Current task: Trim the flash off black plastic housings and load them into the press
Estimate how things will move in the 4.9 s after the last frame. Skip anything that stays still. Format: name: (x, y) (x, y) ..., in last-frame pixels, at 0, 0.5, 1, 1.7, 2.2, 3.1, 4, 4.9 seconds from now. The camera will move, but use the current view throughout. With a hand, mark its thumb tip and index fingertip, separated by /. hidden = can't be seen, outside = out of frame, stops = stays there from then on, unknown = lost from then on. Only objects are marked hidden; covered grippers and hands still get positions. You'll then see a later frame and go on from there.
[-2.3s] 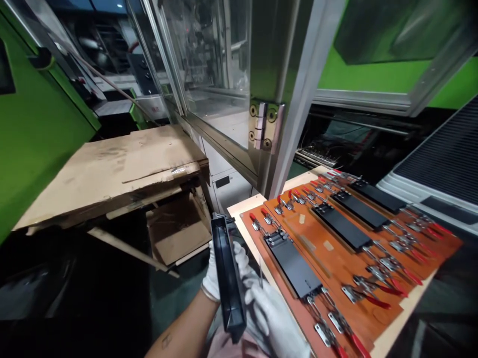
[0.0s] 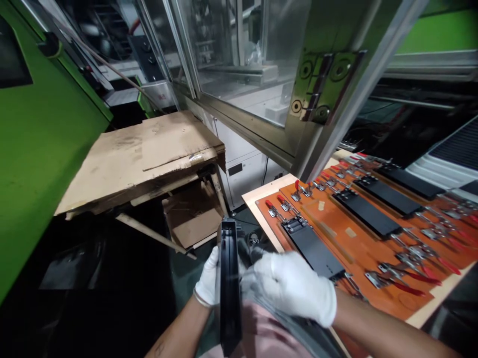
black plastic housing: (229, 284) (234, 287) (241, 291) (251, 283) (234, 262) (238, 273) (249, 273) (256, 268)
thin metal trimming tool: (247, 272) (262, 233) (271, 219) (252, 235) (256, 282) (246, 284) (259, 232) (274, 213)
left hand: (218, 247)/(230, 258) (229, 253)/(240, 267) (235, 256)/(246, 271) (234, 249)/(236, 248) (221, 231)/(233, 235) (228, 236)/(238, 239) (239, 239)/(248, 244) (247, 238)/(255, 240)
right hand: (260, 269)/(264, 282) (279, 240)/(279, 247) (285, 227)/(283, 234) (260, 241)/(265, 256) (271, 279)/(258, 284) (260, 282)/(260, 295) (270, 242)/(265, 251) (284, 215)/(281, 222)

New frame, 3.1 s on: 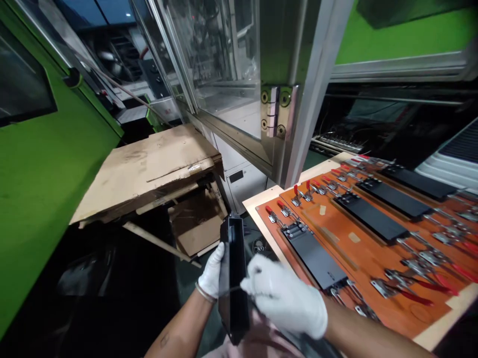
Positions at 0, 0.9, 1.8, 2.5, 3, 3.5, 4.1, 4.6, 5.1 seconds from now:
black plastic housing: (234, 277) (244, 278) (252, 273) (246, 264) (244, 265) (244, 254) (252, 256) (245, 243) hidden
thin metal trimming tool: (238, 288) (252, 237) (268, 219) (258, 235) (259, 245) (257, 294) (267, 299) (273, 273) (274, 274)
left hand: (225, 241)/(234, 245) (235, 244)/(245, 249) (243, 243)/(251, 246) (239, 233)/(246, 242) (237, 233)/(246, 240) (238, 227)/(249, 228) (247, 227)/(257, 236) (233, 220)/(243, 219) unknown
right hand: (252, 286)/(252, 299) (261, 246)/(257, 256) (278, 220)/(274, 227) (269, 239)/(260, 243) (271, 249)/(264, 256) (275, 282)/(273, 298) (290, 294)/(280, 304) (288, 278)/(285, 291) (286, 281)/(283, 286)

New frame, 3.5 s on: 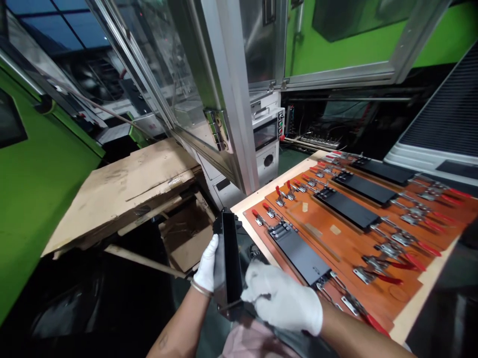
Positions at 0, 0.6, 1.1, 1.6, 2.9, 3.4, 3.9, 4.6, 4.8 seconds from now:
black plastic housing: (228, 264) (235, 264) (228, 252) hidden hidden (189, 278) (196, 254) (212, 246) (214, 244)
thin metal trimming tool: (237, 302) (246, 305) (252, 278) (253, 279) (208, 212) (211, 209) (231, 264) (243, 270) (248, 265)
left hand: (220, 236)/(231, 236) (229, 235)/(238, 243) (215, 230)/(225, 228) unknown
right hand: (254, 287)/(253, 304) (268, 297)/(258, 308) (266, 281)/(263, 294) (263, 284)/(261, 289) (210, 206)/(213, 206) (212, 208)/(211, 211) (241, 269)/(237, 267) (255, 273)/(248, 273) (258, 270)/(251, 271)

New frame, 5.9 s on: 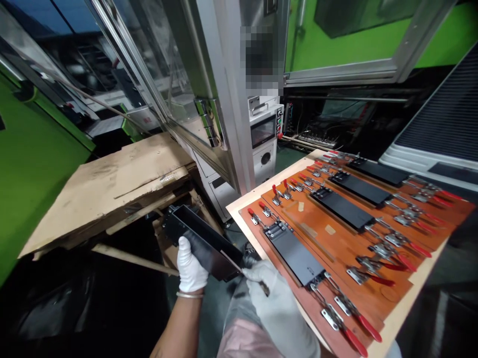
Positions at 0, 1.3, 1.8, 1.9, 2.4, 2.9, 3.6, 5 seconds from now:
black plastic housing: (205, 244) (229, 267) (236, 290) (236, 289) (229, 294) (222, 280) (224, 277) (216, 253)
thin metal trimming tool: (240, 270) (254, 296) (260, 224) (262, 223) (246, 233) (232, 280) (237, 242) (241, 269)
left hand: (179, 238)/(188, 227) (214, 240)/(225, 239) (229, 253)/(239, 258) (229, 252)/(239, 259) (224, 254)/(234, 262) (217, 249)/(228, 255) (219, 244)/(230, 252) (202, 234)/(212, 231)
right hand: (253, 279)/(244, 279) (268, 291)/(265, 306) (271, 235)/(260, 240) (272, 233)/(261, 237) (258, 233)/(252, 240) (249, 272)/(238, 283) (246, 252)/(241, 258) (247, 279)/(241, 280)

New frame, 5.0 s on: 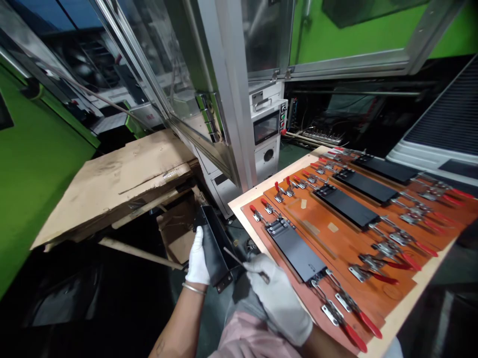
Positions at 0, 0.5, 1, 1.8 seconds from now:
right hand: (247, 273)/(242, 274) (255, 263)/(246, 267) (257, 263)/(245, 266) (252, 274)/(244, 279)

